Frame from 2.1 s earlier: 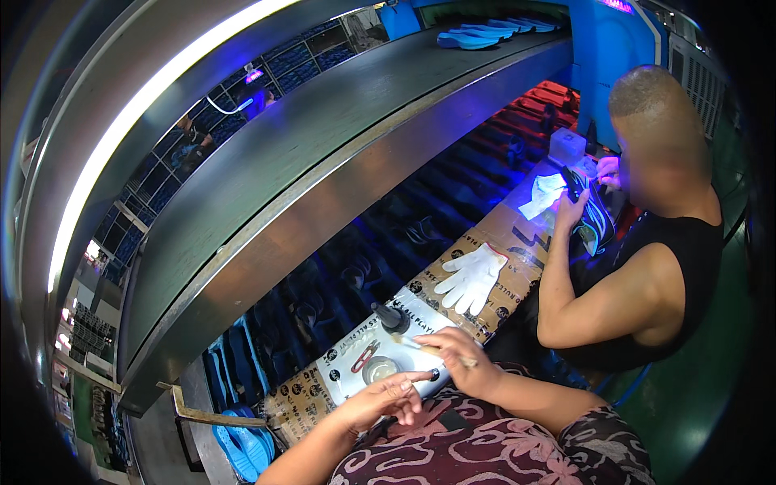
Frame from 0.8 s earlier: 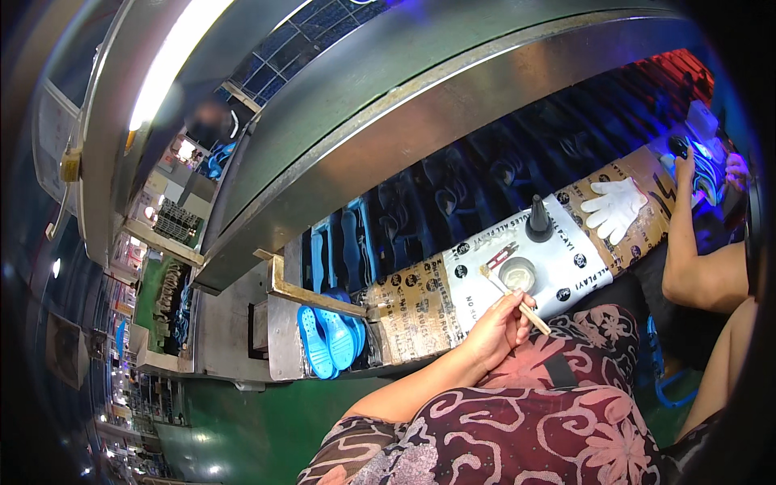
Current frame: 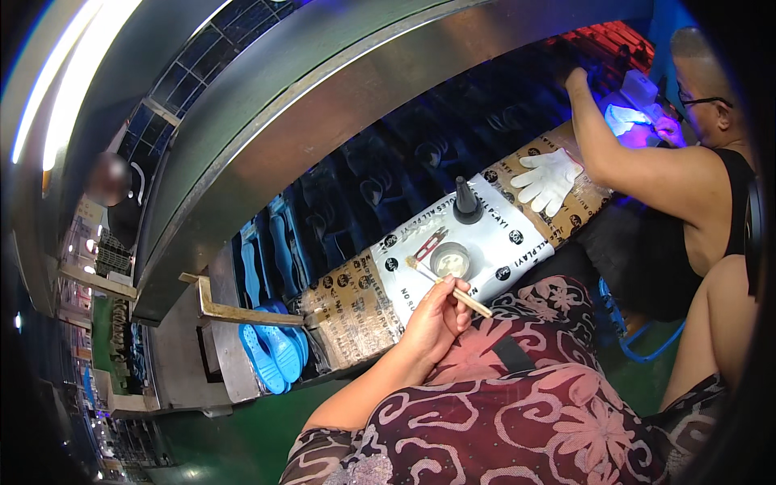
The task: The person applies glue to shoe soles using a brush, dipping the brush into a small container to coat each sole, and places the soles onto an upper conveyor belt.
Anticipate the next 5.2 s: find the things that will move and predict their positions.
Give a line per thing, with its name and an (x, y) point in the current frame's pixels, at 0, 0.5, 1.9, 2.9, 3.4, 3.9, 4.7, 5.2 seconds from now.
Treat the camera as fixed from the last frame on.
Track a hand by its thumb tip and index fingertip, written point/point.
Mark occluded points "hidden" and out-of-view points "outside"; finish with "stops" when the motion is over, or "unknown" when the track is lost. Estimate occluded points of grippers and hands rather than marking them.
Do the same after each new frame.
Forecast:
wooden-handled glue brush: (449, 286) (433, 274) (501, 244) (500, 242) (505, 240) (505, 237) (482, 248) (488, 246)
stack of blue shoe soles: (283, 352) (283, 352) (283, 330) (267, 371) (330, 338) (364, 303) (364, 292) (369, 282)
stack of blue shoe soles: (259, 358) (259, 358) (259, 358) hidden hidden (323, 311) stops
left hand: (451, 275)/(466, 287) (435, 263)/(459, 270) (293, 354)/(300, 363) (257, 407)/(264, 405) (307, 380)/(316, 377) (356, 357)/(351, 347) (356, 329)/(358, 324) (372, 317)/(379, 314)
right hand: (634, 262)/(655, 172) (571, 316)/(575, 185) (515, 218)/(496, 237) (510, 222)/(492, 239) (515, 218)/(500, 234) (511, 217)/(498, 234) (467, 245)/(472, 251) (472, 241)/(476, 250)

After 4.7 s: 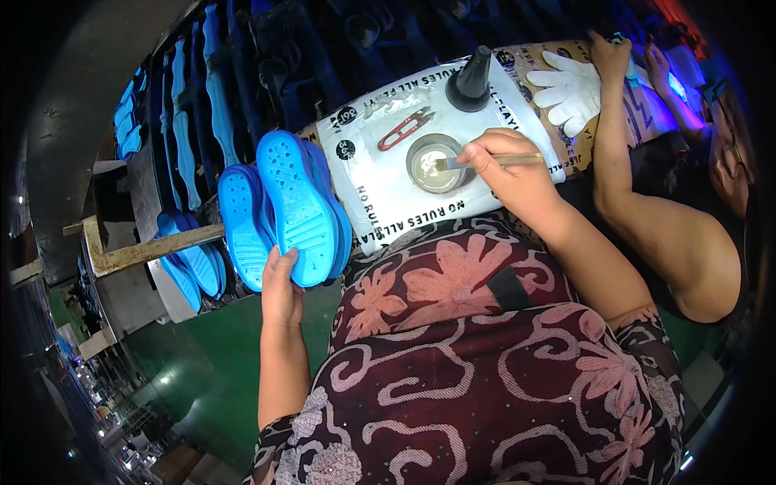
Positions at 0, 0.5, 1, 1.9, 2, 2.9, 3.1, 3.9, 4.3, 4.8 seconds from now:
wooden-handled glue brush: (487, 161) (501, 164) (523, 159) (491, 221) (487, 223) (492, 242) (489, 231) (488, 227) (553, 194) (594, 201)
stack of blue shoe soles: (301, 209) (306, 200) (273, 143) (269, 129) (271, 128) (261, 156) (263, 156) (276, 126) (225, 110) hidden
left hand: (292, 247)/(295, 237) (313, 240)/(323, 231) (345, 206)/(328, 180) (373, 210)/(349, 185) (374, 210)/(349, 185) (376, 209)/(352, 182) (379, 210)/(358, 187) (380, 210)/(356, 186) (358, 222)/(324, 182) unknown
right hand: (467, 153)/(470, 160) (481, 152)/(479, 163) (514, 136)/(497, 151) (477, 209)/(472, 210) (473, 211)/(470, 211) (469, 233)/(461, 231) (465, 230)/(465, 225) (467, 216)/(470, 214) (541, 175)/(524, 187) (594, 181)/(575, 188)

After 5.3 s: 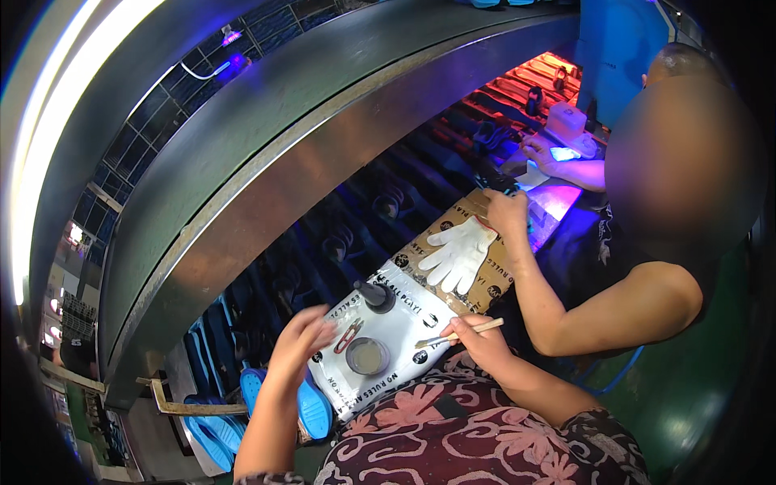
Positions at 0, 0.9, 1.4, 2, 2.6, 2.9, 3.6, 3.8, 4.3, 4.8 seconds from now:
wooden-handled glue brush: (460, 333) (420, 344) (374, 381) (373, 384) (372, 383) (376, 383) (430, 351) (445, 346) (476, 334) (444, 337)
stack of blue shoe soles: (255, 388) (233, 399) (248, 364) (252, 362) (244, 371) (245, 372) (268, 358) (358, 317) hidden hidden
left hand: (318, 322)/(324, 312) (267, 421)/(267, 412) (316, 387)/(292, 369) (325, 390)/(300, 374) (324, 387)/(297, 376) (326, 386)/(298, 375) (296, 415)/(285, 367) (350, 368)/(364, 296) (391, 244)/(401, 230) (311, 418)/(298, 410)
right hand: (455, 320)/(446, 335) (417, 324)/(414, 342) (362, 377)/(366, 380) (361, 381)/(366, 382) (360, 382)/(363, 383) (361, 380)/(367, 383) (417, 342)/(417, 353) (442, 337)/(440, 347) (470, 319)/(461, 333) (435, 323)/(431, 340)

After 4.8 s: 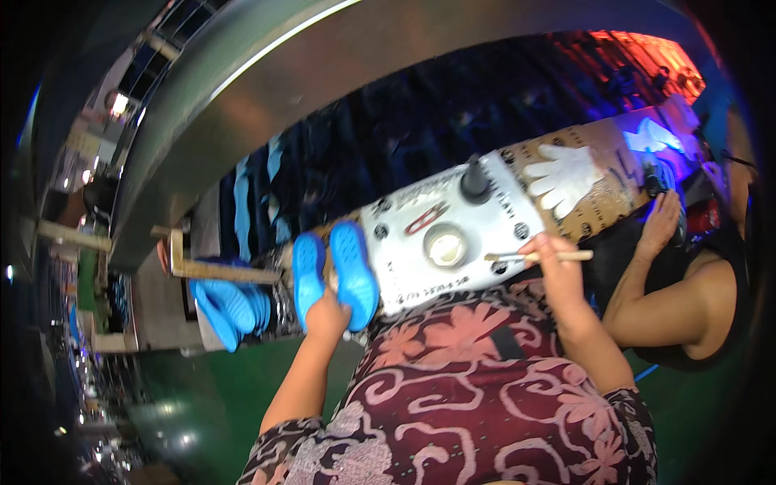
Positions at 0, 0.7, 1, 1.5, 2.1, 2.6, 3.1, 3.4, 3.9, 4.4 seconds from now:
wooden-handled glue brush: (540, 256) (475, 247) (498, 239) (468, 282) (474, 275) (469, 279) (467, 286) (469, 282) (526, 264) (554, 264)
stack of blue shoe soles: (354, 274) (356, 276) (326, 251) (335, 206) (334, 210) (328, 243) (329, 258) (321, 236) (311, 186) hidden
left hand: (343, 307)/(329, 294) (354, 303)/(360, 298) (356, 292)/(353, 272) (394, 271)/(374, 245) (397, 272)/(378, 250) (402, 272)/(393, 257) (404, 270)/(396, 251) (401, 272)/(387, 251) (354, 272)/(332, 221) outside
right hand: (538, 237)/(523, 254) (460, 244)/(465, 246) (494, 219)/(483, 234) (455, 276)/(453, 279) (455, 268)/(460, 269) (451, 277)/(456, 275) (450, 280)/(456, 281) (451, 274)/(457, 277) (511, 248)/(504, 261) (549, 246)/(539, 257)

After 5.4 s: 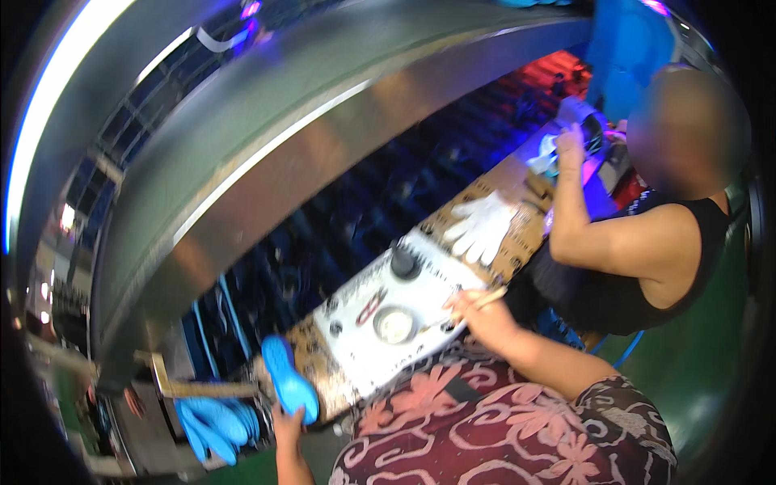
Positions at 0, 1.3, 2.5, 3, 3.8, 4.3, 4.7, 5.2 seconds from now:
wooden-handled glue brush: (467, 309) (432, 296) (421, 337) (413, 349) (426, 347) (476, 309) (499, 295) (486, 298)
stack of blue shoe soles: (290, 380) (291, 352) (288, 312) (289, 324) (296, 350) (347, 285) (517, 1) (517, 1)
left hand: (302, 410)/(288, 404) (328, 384)/(322, 369) (356, 359)/(348, 350) (358, 353)/(342, 336) (358, 355)/(335, 333) (356, 368)/(351, 328) (475, 26)/(478, 31) (301, 353)/(307, 352)
right hand: (452, 300)/(444, 310) (426, 281)/(421, 296) (406, 341)/(409, 339) (404, 355)/(407, 349) (412, 350)/(416, 349) (466, 297)/(460, 311) (494, 282)/(488, 294) (483, 285)/(475, 299)

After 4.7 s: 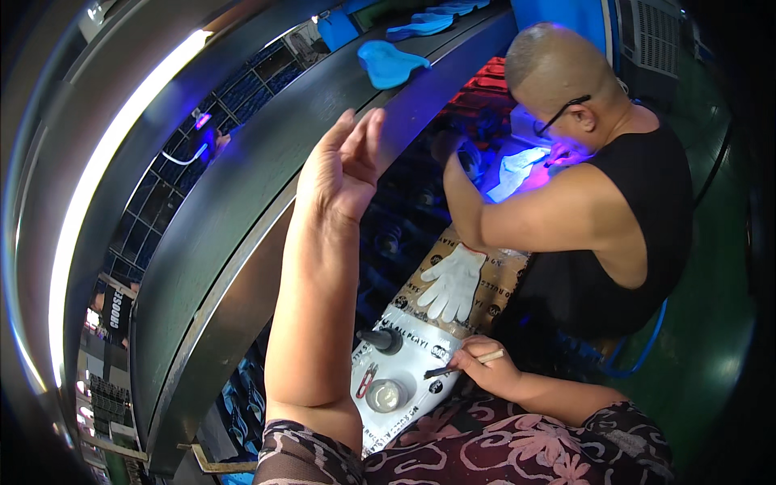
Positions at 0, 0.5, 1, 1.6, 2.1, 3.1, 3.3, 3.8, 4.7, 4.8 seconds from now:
wooden-handled glue brush: (466, 364) (460, 364) (442, 367) (438, 376) (435, 382) (374, 404) (403, 389) (431, 378) (442, 380) (445, 376)
stack of blue shoe soles: (264, 483) (264, 483) (264, 483) outside outside (319, 439) stops
stack of blue shoe soles: outside outside outside outside outside outside outside outside (302, 458) (302, 456)
left hand: (354, 121)/(364, 120) (314, 425)/(321, 423) outside outside outside outside outside outside (319, 484)/(322, 480) (315, 484)/(320, 482)
right hand: (457, 354)/(456, 364) (455, 353)/(450, 366) (440, 347)/(439, 364) (433, 357)/(435, 373) (431, 363)/(431, 380) (359, 398)/(364, 408) (390, 379)/(392, 390) (428, 358)/(430, 373) (436, 364)/(436, 381) (441, 359)/(439, 376)

